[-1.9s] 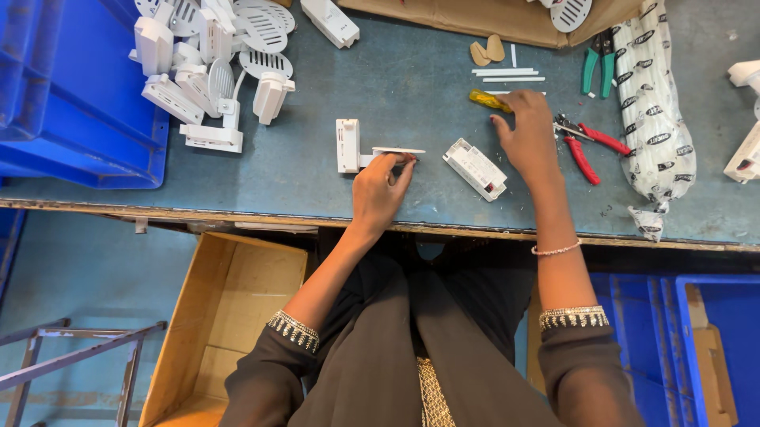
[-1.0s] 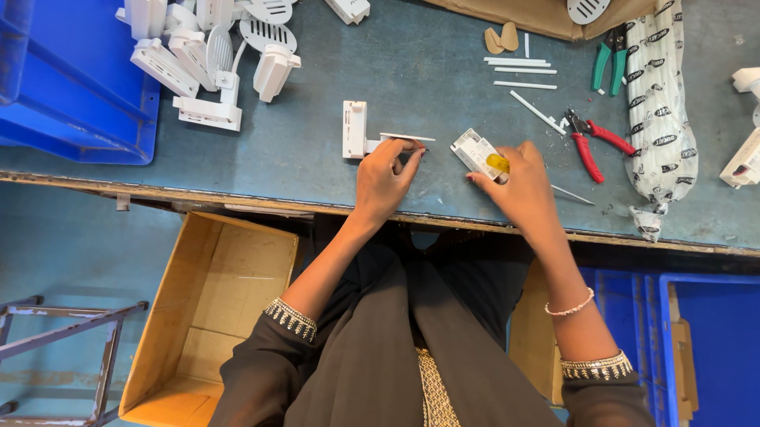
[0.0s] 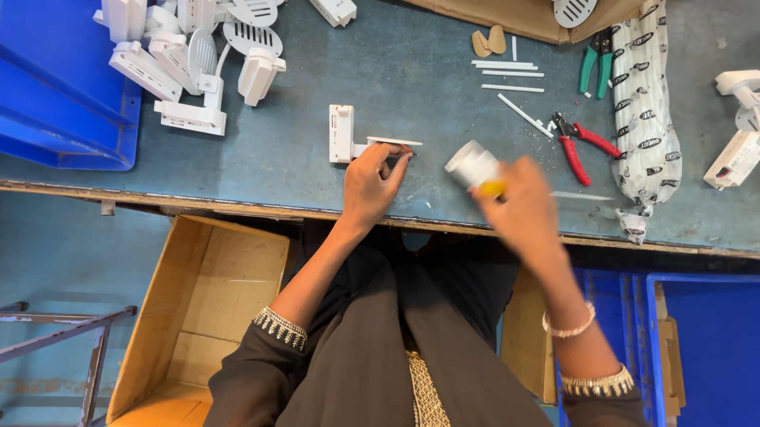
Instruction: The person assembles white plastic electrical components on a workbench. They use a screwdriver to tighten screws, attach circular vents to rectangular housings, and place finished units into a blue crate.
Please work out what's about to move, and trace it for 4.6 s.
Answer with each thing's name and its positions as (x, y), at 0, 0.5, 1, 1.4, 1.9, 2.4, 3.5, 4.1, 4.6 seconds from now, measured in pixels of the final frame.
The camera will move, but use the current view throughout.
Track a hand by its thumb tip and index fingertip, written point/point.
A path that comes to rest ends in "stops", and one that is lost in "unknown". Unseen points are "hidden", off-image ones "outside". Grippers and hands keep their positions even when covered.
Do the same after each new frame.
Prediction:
yellow-handled screwdriver: (540, 192) (560, 173) (501, 196) (574, 185) (529, 180) (505, 175) (472, 174) stops
white track fixture with round vent disc: (362, 141) (361, 147) (364, 153) (372, 155) (373, 153) (371, 153) (377, 150) (387, 142) (389, 144)
white rectangular driver module: (479, 171) (499, 148) (438, 195) stops
left hand: (408, 160)/(404, 153) (407, 161)/(403, 155) (404, 183)/(402, 172) (411, 186)/(409, 178) (412, 184)/(409, 176) (411, 185)/(409, 178) (413, 188)/(412, 182) stops
right hand: (475, 193)/(498, 174) (493, 165)/(514, 143) (443, 214)/(449, 179) (670, 177)/(574, 208) (615, 153)/(572, 193) (582, 142)/(546, 188) (522, 148)/(513, 186) (532, 146)/(517, 188) (524, 145)/(514, 190)

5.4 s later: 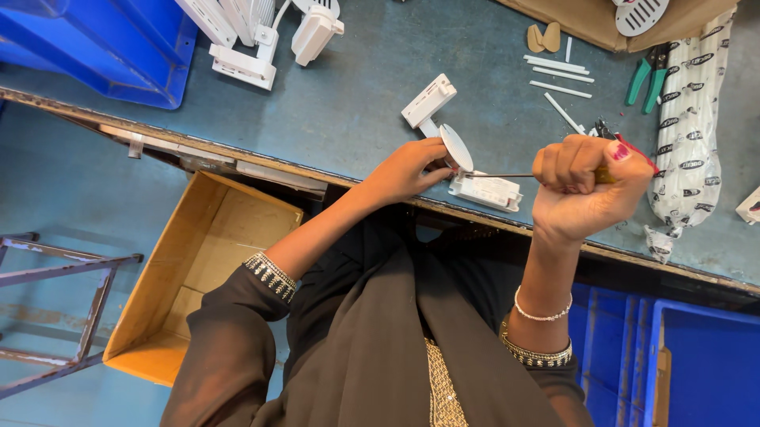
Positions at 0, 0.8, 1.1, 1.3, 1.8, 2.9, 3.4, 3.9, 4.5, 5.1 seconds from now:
yellow-handled screwdriver: (544, 176) (548, 168) (549, 167) (551, 169) (546, 170) (544, 163) (568, 182) (565, 181) (553, 176) (547, 172)
white track fixture with round vent disc: (435, 123) (437, 123) (440, 123) (442, 122) (441, 123) (437, 128) (450, 134) (445, 132) stops
left hand: (453, 174)/(454, 164) (459, 171)/(458, 164) (461, 175)/(460, 167) (460, 174)/(459, 169) (458, 174)/(459, 171) (462, 179)/(461, 172) (469, 187)/(469, 179) (467, 182)/(467, 170) (466, 180)/(466, 165) (467, 176)/(468, 162)
right hand: (624, 149)/(588, 194) (624, 145)/(592, 191) (629, 140)/(597, 186) (638, 141)/(600, 188) (631, 144)/(593, 190) (624, 133)/(598, 180) (662, 160)/(622, 200) (657, 172)/(628, 203) (636, 160)/(604, 197) (626, 158)/(602, 193)

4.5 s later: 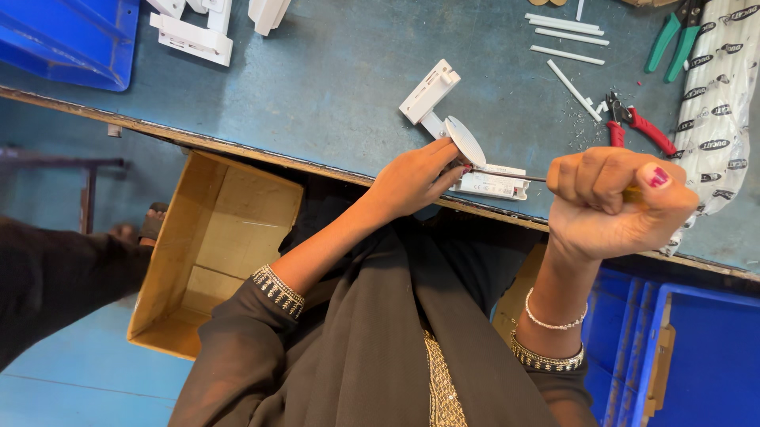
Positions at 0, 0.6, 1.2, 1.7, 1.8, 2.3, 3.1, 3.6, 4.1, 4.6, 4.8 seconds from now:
yellow-handled screwdriver: (558, 183) (550, 180) (550, 166) (543, 165) (542, 165) (534, 165) (527, 166) (523, 168) stops
white track fixture with round vent disc: (438, 116) (435, 115) (425, 123) (422, 120) (422, 119) (433, 100) stops
left hand: (462, 173)/(463, 156) (463, 170)/(464, 154) (462, 168)/(460, 159) (463, 166)/(469, 153) (464, 166)/(470, 153) (456, 159)/(458, 151) (458, 153)/(465, 143) (455, 156)/(462, 151) (458, 157)/(455, 150) (455, 146)/(455, 142) (461, 148)/(459, 144)
right hand: (660, 173)/(617, 210) (647, 172)/(614, 207) (650, 135)/(609, 185) (631, 131)/(596, 183) (631, 130)/(596, 183) (611, 134)/(586, 184) (590, 140)/(578, 181) (580, 142)/(571, 183) (588, 146)/(578, 186) stops

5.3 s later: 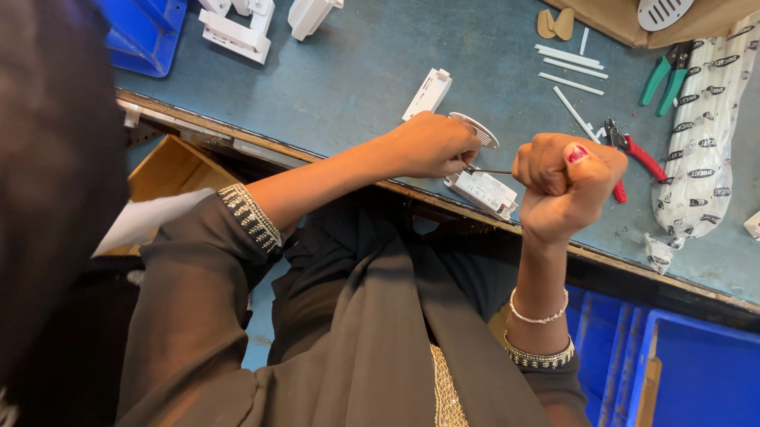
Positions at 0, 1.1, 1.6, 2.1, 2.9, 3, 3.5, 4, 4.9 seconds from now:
yellow-handled screwdriver: (522, 173) (530, 176) (544, 188) (576, 161) (519, 133) stops
white track fixture with round vent disc: (442, 110) (430, 110) (440, 107) (424, 111) (421, 112) (422, 112) (423, 118) (426, 117) (427, 109)
white rectangular driver module: (483, 192) (483, 192) (483, 192) (483, 192) (473, 173) (474, 172) (480, 170) (457, 172) (457, 172)
left hand: (460, 164)/(457, 160) (460, 156)/(464, 152) (458, 158)/(461, 158) (449, 160)/(453, 153) (454, 157)/(451, 149) (454, 155)/(451, 148) (441, 153)/(453, 147) (450, 155)/(457, 145) (400, 102)/(416, 99)
right hand: (577, 153)/(566, 190) (612, 152)/(578, 193) (622, 166)/(590, 202) (692, 184)/(633, 183) (466, 187)/(481, 155) (467, 183)/(481, 153) (474, 184)/(489, 156) (496, 102)/(490, 92) (475, 121)/(471, 118)

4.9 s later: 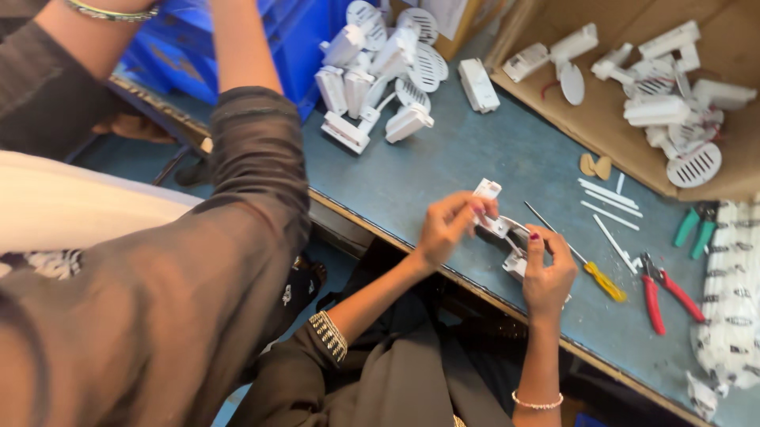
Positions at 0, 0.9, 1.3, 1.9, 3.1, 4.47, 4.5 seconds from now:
white track fixture with round vent disc: (496, 216) (488, 218) (491, 215) (486, 250) (489, 226) (485, 200) (487, 200)
left hand: (478, 207)/(490, 207) (241, 22)/outside (105, 17)/(108, 5) outside outside (475, 84)/(461, 77) (474, 84)/(461, 76)
right hand: (536, 231)/(531, 228) (528, 233)/(525, 233) (531, 232)/(529, 231) (532, 260)/(525, 256) (535, 236)/(528, 238) (534, 215)/(531, 221) (535, 216)/(532, 221)

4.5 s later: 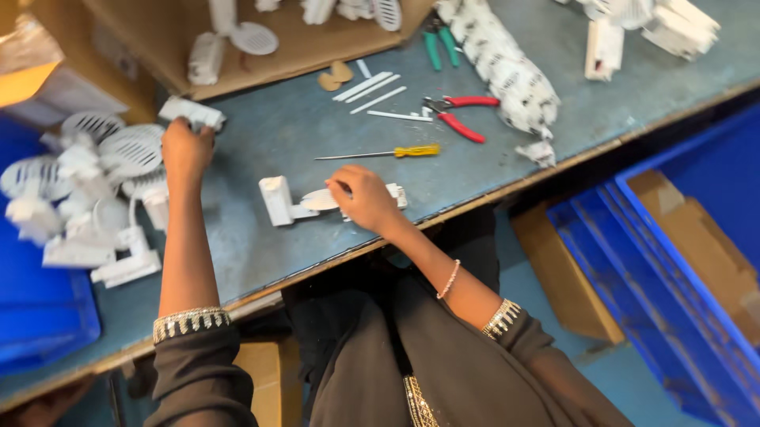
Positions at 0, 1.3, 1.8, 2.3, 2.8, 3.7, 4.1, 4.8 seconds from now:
white track fixture with round vent disc: (298, 204) (300, 208) (295, 204) (292, 210) (304, 222) (297, 225) (311, 215) (314, 209)
white rectangular driver module: (385, 199) (385, 199) (385, 199) (380, 206) (416, 187) (387, 191) (389, 199) (397, 187)
small translucent grey terminal cover: hidden (361, 246) (364, 204) (355, 204) (373, 195) (354, 215) (358, 220) hidden
left hand: (210, 127)/(195, 130) (365, 248)/(369, 236) (333, 206)/(330, 199) (328, 203)/(315, 191) (342, 230)/(325, 206) (340, 234)/(327, 217) (359, 236)/(350, 213) (366, 228)/(351, 207)
right hand: (331, 184)/(337, 187) (371, 255)/(361, 236) (368, 214)/(363, 195) (358, 212)/(350, 196) (378, 199)/(378, 184) (368, 223)/(364, 213) (369, 232)/(369, 225) (373, 222)/(379, 200)

